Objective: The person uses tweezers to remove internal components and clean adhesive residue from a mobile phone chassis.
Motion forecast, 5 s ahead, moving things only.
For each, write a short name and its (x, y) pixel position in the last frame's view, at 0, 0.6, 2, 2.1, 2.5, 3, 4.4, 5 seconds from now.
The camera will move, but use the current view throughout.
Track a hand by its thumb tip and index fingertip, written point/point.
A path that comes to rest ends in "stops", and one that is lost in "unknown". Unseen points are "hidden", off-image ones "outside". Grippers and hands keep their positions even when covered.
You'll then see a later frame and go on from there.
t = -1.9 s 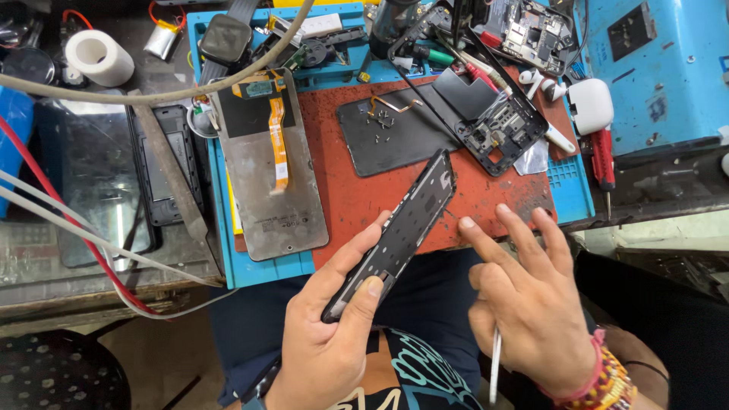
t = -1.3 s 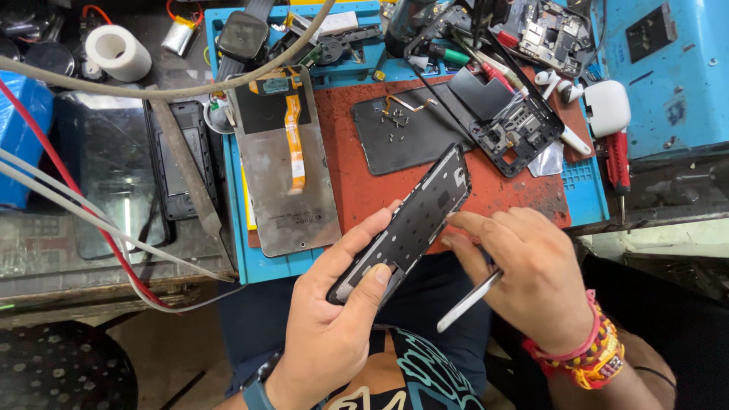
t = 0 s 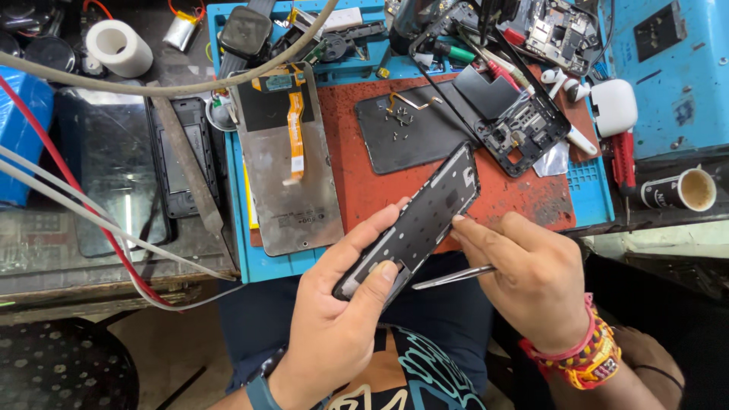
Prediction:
black phone chassis: (411, 225) (414, 228) (444, 227) (445, 227) (442, 227) (440, 229) (421, 222) (415, 221)
metal tweezers: (473, 272) (485, 285) (485, 327) (486, 331) (503, 331) (496, 332) (547, 262) (544, 232)
left hand: (392, 268)/(398, 213) (397, 274)/(405, 219) (427, 284)/(434, 236) (426, 287)/(434, 239) (424, 282)/(426, 233) (423, 282)/(425, 233) (407, 267)/(409, 215) (399, 267)/(406, 214)
right hand: (455, 240)/(458, 212) (472, 277)/(492, 261) (439, 275)/(461, 286) (437, 278)/(458, 289) (446, 281)/(467, 293) (442, 287)/(465, 297) (482, 256)/(514, 233) (477, 239)/(495, 224)

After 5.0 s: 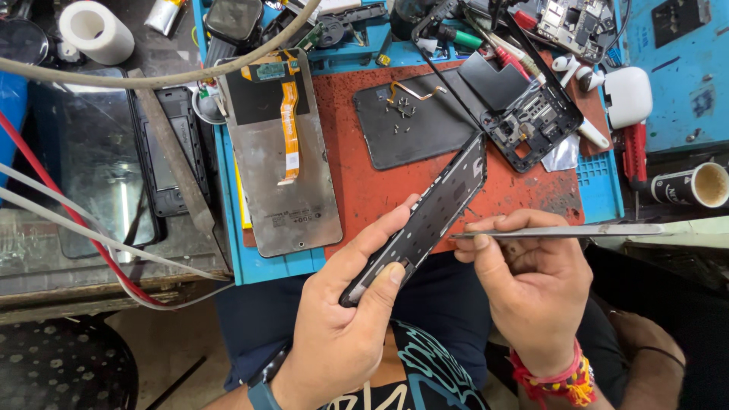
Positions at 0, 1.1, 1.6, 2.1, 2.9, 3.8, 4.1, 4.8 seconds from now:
metal tweezers: (556, 232) (557, 223) (540, 267) (522, 283) (493, 314) (494, 347) (491, 354) (515, 298)
right hand: (483, 238)/(503, 223) (481, 232)/(500, 217) (459, 263)/(479, 245) (447, 280)/(465, 264) (421, 314)/(437, 297) (418, 318)/(441, 316) (420, 316)/(439, 317) (449, 284)/(470, 279)

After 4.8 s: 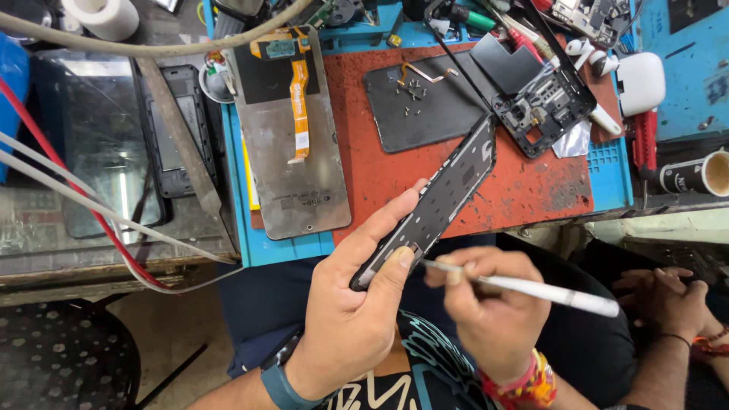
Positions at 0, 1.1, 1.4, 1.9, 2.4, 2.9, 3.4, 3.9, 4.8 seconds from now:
black phone chassis: (428, 205) (425, 207) (427, 208) (420, 216) (419, 214) (416, 212) stops
metal tweezers: (521, 286) (541, 260) (541, 261) (555, 233) (551, 230) (560, 230) (470, 242) (475, 232) (463, 258)
left hand: (408, 258)/(416, 200) (408, 256)/(414, 198) (411, 258)/(417, 200) (401, 265)/(410, 208) (399, 262)/(409, 206) (397, 260)/(403, 203) (394, 251)/(398, 193) stops
right hand: (454, 272)/(476, 267) (469, 247)/(489, 241) (469, 250)/(489, 241) (486, 227)/(501, 221) (482, 227)/(497, 220) (498, 231)/(511, 222) (460, 245)/(455, 226) (468, 242)/(447, 215) (448, 262)/(434, 238)

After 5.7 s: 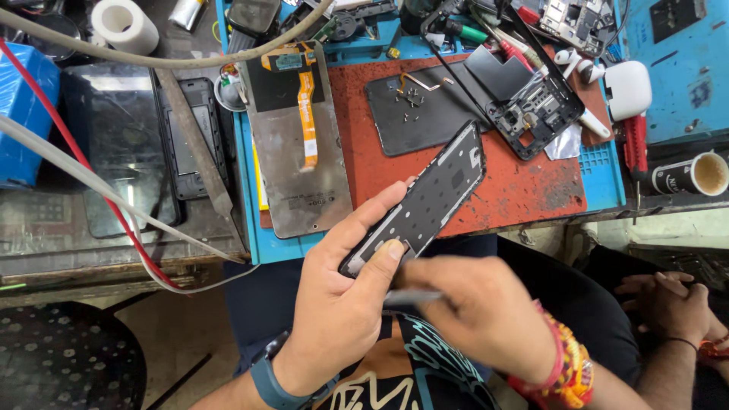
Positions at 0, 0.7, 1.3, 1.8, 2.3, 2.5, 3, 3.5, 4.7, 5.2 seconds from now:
black phone chassis: (417, 206) (415, 204) (415, 203) (418, 206) (420, 206) (422, 207) (423, 206) (437, 192) (414, 166) (413, 164)
metal tweezers: (427, 296) (479, 299) (480, 356) (416, 343) (410, 338) (410, 340) (442, 320) (527, 290) (482, 324) (469, 325)
left hand: (400, 245)/(403, 191) (396, 244)/(399, 189) (399, 243)/(402, 188) (402, 248)/(406, 192) (405, 252)/(411, 195) (407, 252)/(416, 193) (408, 256)/(416, 195) (413, 250)/(414, 190) (406, 236)/(388, 186) (407, 230)/(390, 188)
right hand: (423, 300)/(399, 282) (422, 287)/(430, 272) (428, 326)/(429, 309) (400, 307)/(398, 296) (396, 309)/(395, 292) (401, 311)/(397, 292) (410, 313)/(425, 308) (525, 281)/(469, 287) (427, 282)/(453, 288) (422, 280)/(441, 289)

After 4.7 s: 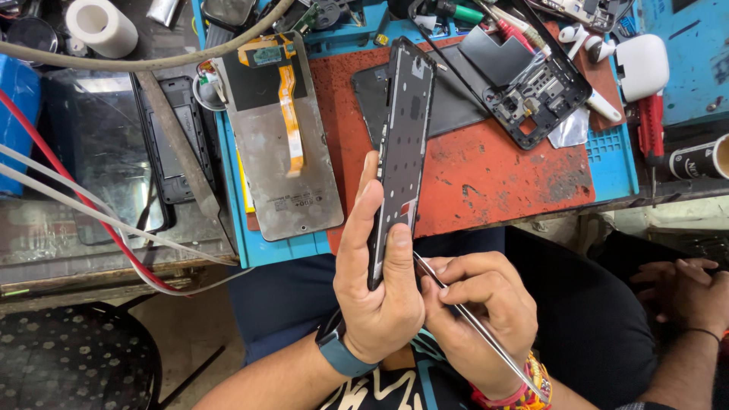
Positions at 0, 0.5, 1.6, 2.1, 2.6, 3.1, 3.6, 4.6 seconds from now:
black phone chassis: (401, 163) (397, 161) (391, 161) (392, 160) (391, 160) (393, 161) (391, 165) (384, 175)
metal tweezers: (478, 326) (466, 327) (461, 328) (458, 323) (461, 315) (476, 290) (490, 356) (586, 338)
left hand: (396, 236)/(375, 185) (394, 231)/(372, 189) (391, 227)/(367, 182) (392, 227)/(368, 172) (391, 227)/(367, 179) (393, 229)/(367, 185) (388, 230)/(362, 185) (380, 241)/(354, 191)
right hand: (422, 282)/(448, 288) (417, 280)/(436, 290) (416, 274)/(441, 287) (412, 270)/(433, 283) (415, 266)/(440, 280) (444, 238)/(461, 247) (472, 293)/(473, 291) (511, 284)/(473, 273)

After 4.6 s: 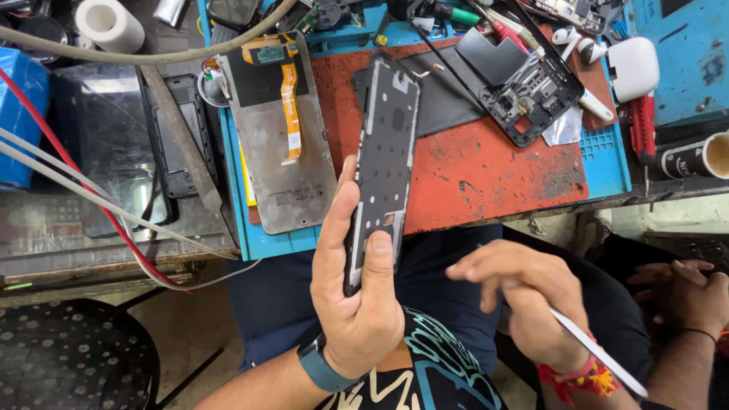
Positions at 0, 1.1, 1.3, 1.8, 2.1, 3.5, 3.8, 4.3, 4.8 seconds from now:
black phone chassis: (383, 173) (406, 210) (401, 211) (390, 209) stops
metal tweezers: (581, 336) (585, 296) (538, 237) (482, 266) (475, 270) (477, 287) (478, 279) (449, 334) (484, 247)
left hand: (378, 239)/(353, 189) (395, 266)/(389, 204) (388, 265)/(383, 202) (375, 258)/(371, 194) (376, 257)/(375, 194) stops
right hand: (507, 283)/(470, 272) (540, 247)/(533, 242) (504, 204)/(501, 192) (446, 222)/(435, 208) (439, 231)/(427, 224) (440, 244)/(419, 235) (436, 241)/(424, 233) (414, 290)/(394, 277) (454, 203)/(445, 196)

